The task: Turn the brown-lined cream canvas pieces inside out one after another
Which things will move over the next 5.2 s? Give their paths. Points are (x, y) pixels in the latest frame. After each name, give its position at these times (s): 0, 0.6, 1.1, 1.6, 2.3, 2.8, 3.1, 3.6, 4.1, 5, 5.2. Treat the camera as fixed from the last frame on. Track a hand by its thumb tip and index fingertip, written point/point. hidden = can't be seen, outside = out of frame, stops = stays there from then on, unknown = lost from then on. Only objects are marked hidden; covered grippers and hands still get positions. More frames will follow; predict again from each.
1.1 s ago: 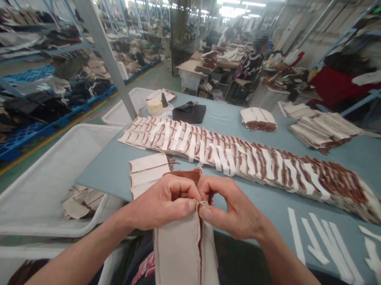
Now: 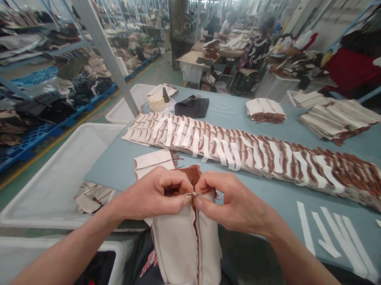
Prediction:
brown-lined cream canvas piece: (186, 233) (187, 227) (190, 223) (205, 229) (194, 235) (193, 232) (195, 235) (197, 242) (199, 230) (210, 253) (214, 254)
left hand: (185, 199)/(185, 206) (181, 191)/(184, 201) (187, 188)/(187, 198) (189, 197)/(205, 197) (193, 195)/(187, 207) (191, 191)/(187, 198) (207, 202)/(186, 207) (204, 211)/(173, 216) (177, 186)/(170, 192) (215, 221)/(204, 221) (213, 216)/(203, 217)
right hand: (199, 197)/(204, 203) (197, 194)/(195, 194) (203, 195)/(210, 199) (204, 189)/(216, 199) (211, 201)/(207, 211) (204, 199)/(202, 210) (204, 201)/(204, 210) (209, 207)/(207, 206) (223, 197)/(221, 203) (210, 212)/(219, 213) (208, 211)/(214, 207)

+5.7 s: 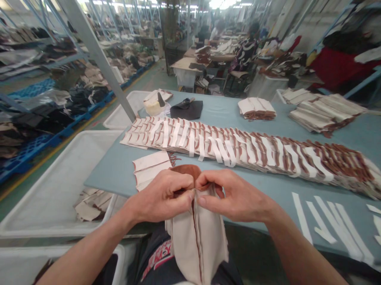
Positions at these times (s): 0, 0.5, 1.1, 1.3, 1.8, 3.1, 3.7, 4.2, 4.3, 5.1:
brown-lined cream canvas piece: (197, 226) (189, 226) (191, 227) (194, 226) (198, 228) (186, 217) (186, 216) (186, 218) (187, 219) (190, 209)
left hand: (189, 194)/(177, 203) (182, 195)/(174, 207) (180, 189)/(177, 199) (184, 192)/(180, 202) (184, 201)/(192, 198) (187, 204)/(190, 209) (189, 202)/(178, 211) (187, 199)/(178, 207) (186, 198)/(177, 206) (170, 184)/(148, 197)
right hand: (197, 199)/(201, 198) (184, 199)/(191, 197) (190, 194)/(196, 198) (196, 196)/(206, 201) (188, 201)/(202, 201) (198, 201)/(198, 210) (198, 199)/(198, 209) (200, 203)/(197, 214) (203, 201)/(199, 212) (216, 181)/(216, 190)

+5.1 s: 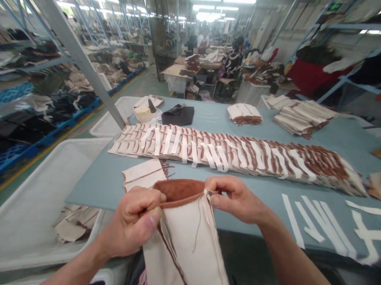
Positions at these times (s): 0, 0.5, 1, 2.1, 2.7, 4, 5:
brown-lined cream canvas piece: (183, 234) (195, 225) (184, 231) (179, 230) (175, 233) (183, 236) (186, 231)
left hand: (162, 205)/(137, 223) (176, 206)/(182, 206) (186, 207)/(181, 217) (181, 212)/(178, 220) (172, 216)/(162, 218) unknown
right hand: (210, 199)/(211, 205) (189, 204)/(194, 209) (191, 206)/(196, 205) (186, 208)/(188, 213) (179, 208)/(183, 216) (188, 213)/(194, 222) (183, 198)/(194, 219)

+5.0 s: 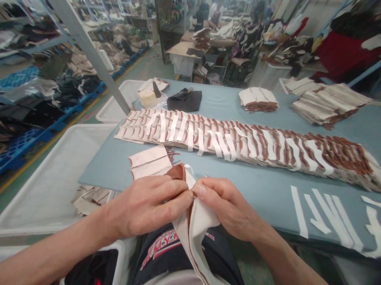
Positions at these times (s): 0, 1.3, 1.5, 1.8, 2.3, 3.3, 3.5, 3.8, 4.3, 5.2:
brown-lined cream canvas piece: (194, 219) (189, 215) (188, 216) (191, 216) (193, 208) (192, 220) (202, 219) (211, 215) (204, 212) (198, 199)
left hand: (182, 202)/(193, 199) (180, 199)/(173, 211) (185, 203)/(179, 213) (196, 204)/(182, 213) (188, 229)/(176, 248) (171, 187)/(168, 210) (186, 194)/(179, 209) (192, 189)/(191, 195) (184, 175)/(189, 198) (192, 186)/(187, 196)
right hand: (191, 186)/(202, 208) (198, 198)/(201, 212) (199, 199)/(199, 212) (199, 200)/(202, 209) (199, 223)/(206, 234) (189, 183)/(200, 191) (199, 176)/(209, 187) (206, 174)/(216, 187) (199, 174)/(202, 187) (194, 181)/(190, 184)

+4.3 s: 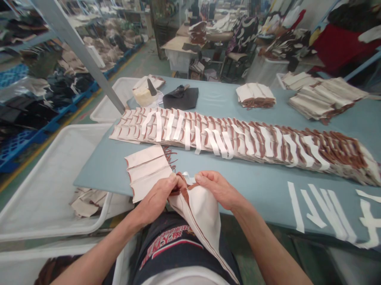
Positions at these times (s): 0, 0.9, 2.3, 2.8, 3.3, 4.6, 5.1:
brown-lined cream canvas piece: (200, 215) (194, 202) hidden hidden (172, 185) (168, 189) (182, 211)
white fabric strip: (198, 139) (198, 139) (198, 139) (196, 142) (192, 133) (188, 191) (198, 208)
left hand: (179, 178)/(184, 200) (187, 188)/(182, 199) unknown
right hand: (194, 175)/(198, 188) (190, 184)/(185, 186) (196, 135)/(200, 132) (195, 133)/(198, 131) (197, 133)/(193, 140) (194, 194)/(189, 200) (207, 216)/(200, 224)

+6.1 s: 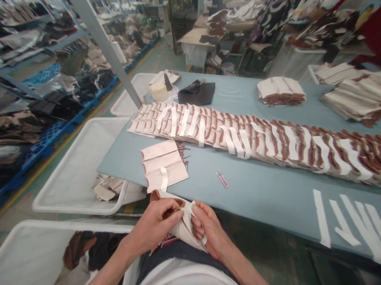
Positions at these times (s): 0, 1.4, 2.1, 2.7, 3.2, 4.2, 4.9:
brown-lined cream canvas piece: (180, 222) (188, 203) (197, 203) (193, 197) (186, 191) (183, 188) (178, 185)
white fabric strip: (188, 215) (199, 193) (205, 192) (206, 190) (201, 189) (200, 185) (198, 183)
left hand: (180, 213)/(175, 223) (194, 182)/(185, 203) (201, 185)/(190, 206) (201, 182)/(202, 201) (195, 180)/(199, 196) (200, 189)/(203, 191) (190, 187)/(199, 193)
right hand: (193, 205)/(192, 214) (205, 185)/(201, 194) (212, 187)/(211, 197) (214, 183)/(214, 195) (204, 182)/(208, 193) (204, 179)/(207, 188) (199, 184)/(203, 194)

